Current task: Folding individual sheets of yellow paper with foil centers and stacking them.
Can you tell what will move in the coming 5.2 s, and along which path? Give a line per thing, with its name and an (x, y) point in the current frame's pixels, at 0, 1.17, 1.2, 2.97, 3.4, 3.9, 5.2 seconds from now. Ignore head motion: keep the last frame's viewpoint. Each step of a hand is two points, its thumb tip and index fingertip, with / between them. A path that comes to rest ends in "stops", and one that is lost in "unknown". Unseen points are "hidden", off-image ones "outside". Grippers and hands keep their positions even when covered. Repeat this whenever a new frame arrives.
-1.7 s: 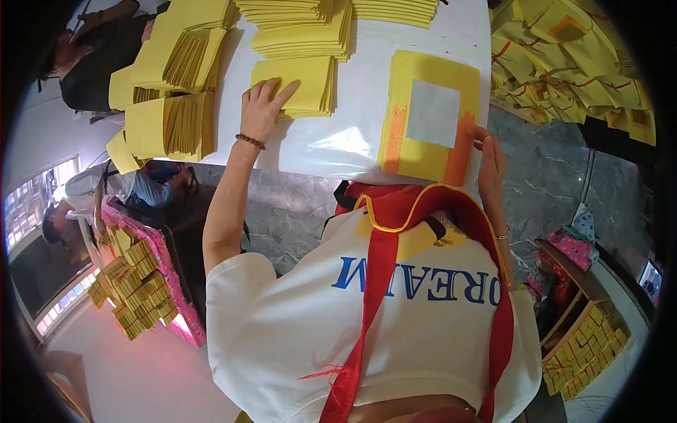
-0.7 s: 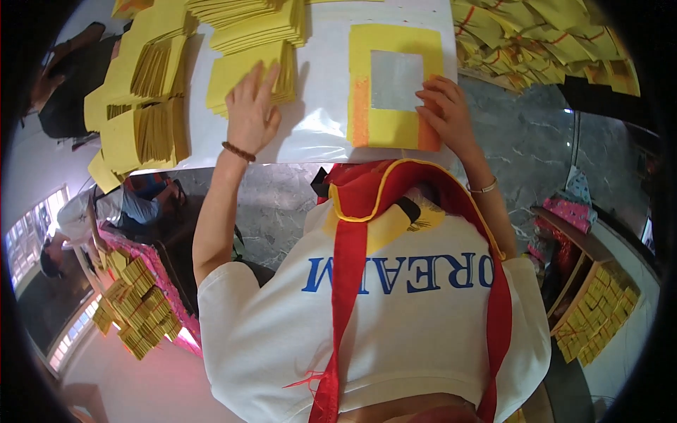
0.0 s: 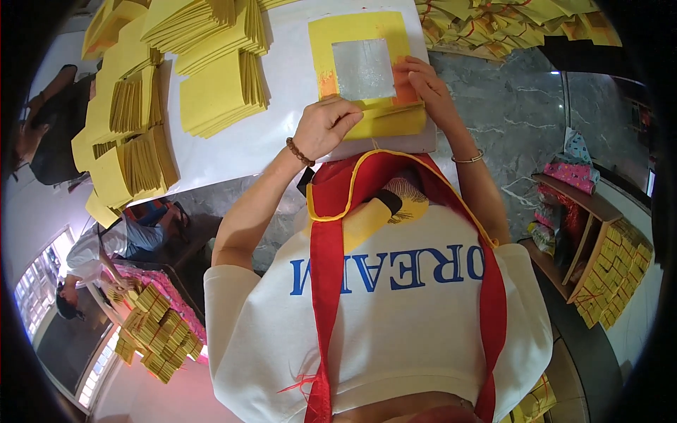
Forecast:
yellow paper sheet with foil center: (365, 74) (365, 72) (364, 72) (368, 78) (367, 77) (341, 57) (217, 84)
left hand: (358, 117)/(356, 114) (329, 118)/(342, 87) (328, 115)/(342, 86) (382, 101)/(374, 71) (372, 110)/(374, 77) (318, 79)/(331, 54) (226, 123)/(228, 86)
right hand: (411, 77)/(398, 79) (402, 98)/(395, 89) (404, 97)/(396, 87) (393, 90)/(401, 66) (380, 95)/(385, 65) (438, 63)/(430, 49) (386, 100)/(384, 80)

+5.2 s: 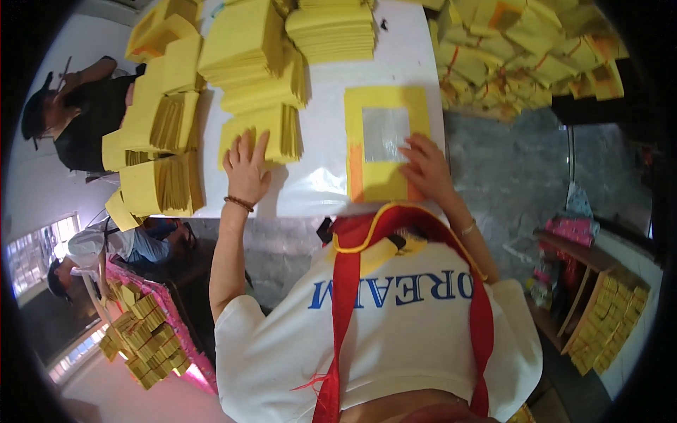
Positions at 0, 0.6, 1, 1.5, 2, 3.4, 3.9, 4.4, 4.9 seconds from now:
left hand: (260, 167)/(268, 135) (382, 197)/(390, 186) (383, 184)/(380, 179) (380, 177)/(377, 174) (361, 184)/(369, 156) (355, 149)/(349, 153) (402, 154)/(395, 124) (395, 157)/(393, 130) (387, 164)/(394, 139)
right hand: (403, 168)/(404, 150) (417, 148)/(411, 141) (422, 140)/(414, 134) (423, 140)/(415, 133) (416, 165)/(412, 154) (414, 153)/(415, 140) (415, 152)/(416, 139) (399, 156)/(407, 123) (415, 147)/(411, 122)

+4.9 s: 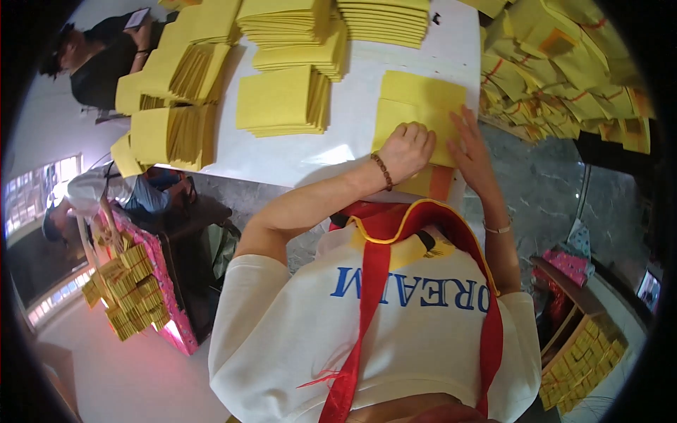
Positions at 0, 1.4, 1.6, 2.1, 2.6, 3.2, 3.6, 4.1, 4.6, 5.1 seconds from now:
yellow paper sheet with foil center: (419, 131) (290, 104) (289, 102) (277, 94) stops
yellow paper sheet with foil center: (425, 90) (425, 90) (425, 90) (425, 90) (419, 133) (418, 133) (419, 133) (416, 161) (417, 140) (415, 138)
left hand: (413, 154)/(427, 130) (287, 135)/(305, 105) (288, 136)/(303, 103) (340, 156)/(355, 130) (392, 177)/(393, 171) (390, 162)/(389, 159) (385, 175)/(398, 154) (385, 168)/(390, 159) (388, 135)/(384, 130) (387, 131)/(377, 122)
right hand: (445, 144)/(446, 118) (443, 161)/(441, 146) (444, 159)/(442, 144) (439, 160)/(439, 143) (461, 147)/(450, 142) (456, 148)/(449, 139) (442, 160)/(444, 152) (446, 182)/(445, 170) (440, 160)/(447, 139) (437, 153)/(444, 136)

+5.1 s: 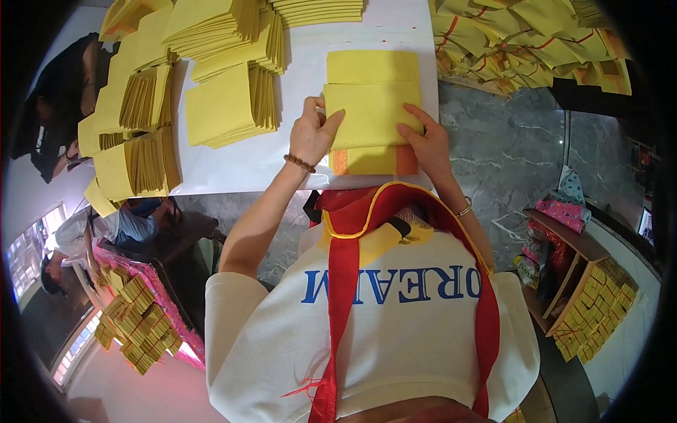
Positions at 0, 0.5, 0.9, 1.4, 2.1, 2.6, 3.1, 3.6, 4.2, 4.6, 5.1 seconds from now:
yellow paper sheet with foil center: (373, 115) (372, 114) (372, 112) (375, 107) (227, 103) (239, 105) (227, 99) (219, 102) stops
yellow paper sheet with foil center: (372, 67) (372, 67) (372, 67) (372, 67) (372, 67) (372, 67) (372, 67) (375, 111) (376, 109) (376, 111) (378, 121)
left hand: (341, 114)/(329, 106) (393, 138)/(385, 101) (376, 129)/(379, 97) (376, 128)/(384, 102) (216, 122)/(234, 92) (240, 143)/(252, 104) (232, 137)/(246, 92) (356, 169)/(366, 149) (354, 145)/(353, 142) (348, 135)/(347, 135) (329, 132)/(350, 116)
right hand: (400, 126)/(404, 107) (399, 127)/(406, 103) (379, 124)/(382, 95) (438, 99)/(434, 84) (441, 111)/(435, 103) (435, 116)/(431, 107) (408, 127)/(411, 113) (409, 124)/(409, 114) (415, 119)/(410, 113) (413, 130)/(409, 114) (423, 133)/(415, 119)

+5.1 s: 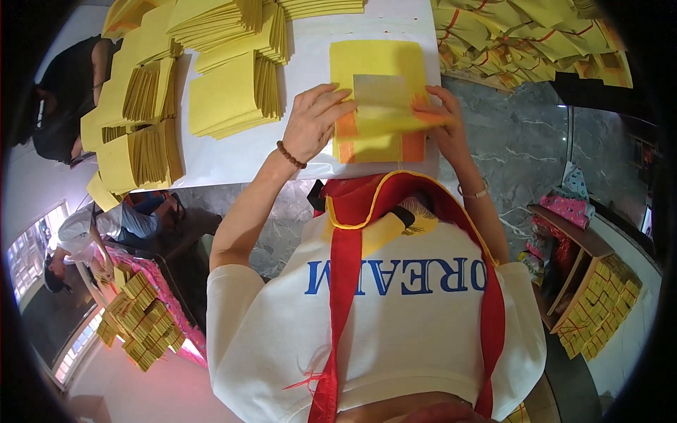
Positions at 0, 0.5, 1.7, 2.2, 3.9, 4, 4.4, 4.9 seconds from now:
yellow paper sheet with foil center: (381, 109) (384, 112) (380, 110) (378, 109) (222, 92) stops
left hand: (332, 121)/(353, 104) (341, 131)/(340, 134) (389, 132)/(395, 102) (371, 128)/(378, 106) (252, 126)/(245, 81) (263, 125)/(253, 81) (356, 159)/(365, 138) (364, 151)/(364, 126)
right hand: (426, 121)/(418, 107) (415, 136)/(414, 118) (388, 127)/(396, 96) (442, 97)/(439, 82) (436, 109)/(435, 98) (433, 110)/(433, 99) (404, 118)/(405, 107) (412, 108)/(406, 97)

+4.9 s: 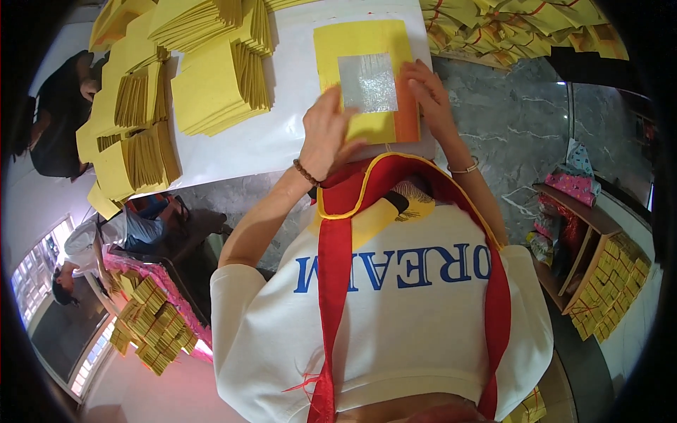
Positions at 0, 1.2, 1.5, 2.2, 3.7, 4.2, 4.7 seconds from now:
left hand: (358, 135)/(356, 109) (370, 132)/(380, 114) (369, 139)/(381, 120) (330, 91)/(316, 73) (365, 113)/(364, 112) (363, 114)/(363, 116) (362, 107)/(361, 111)
right hand: (404, 88)/(398, 77) (412, 90)/(400, 84) (420, 80)/(400, 84) (450, 73)/(429, 56) (412, 80)/(403, 84) (412, 80)/(403, 86) (424, 80)/(405, 83)

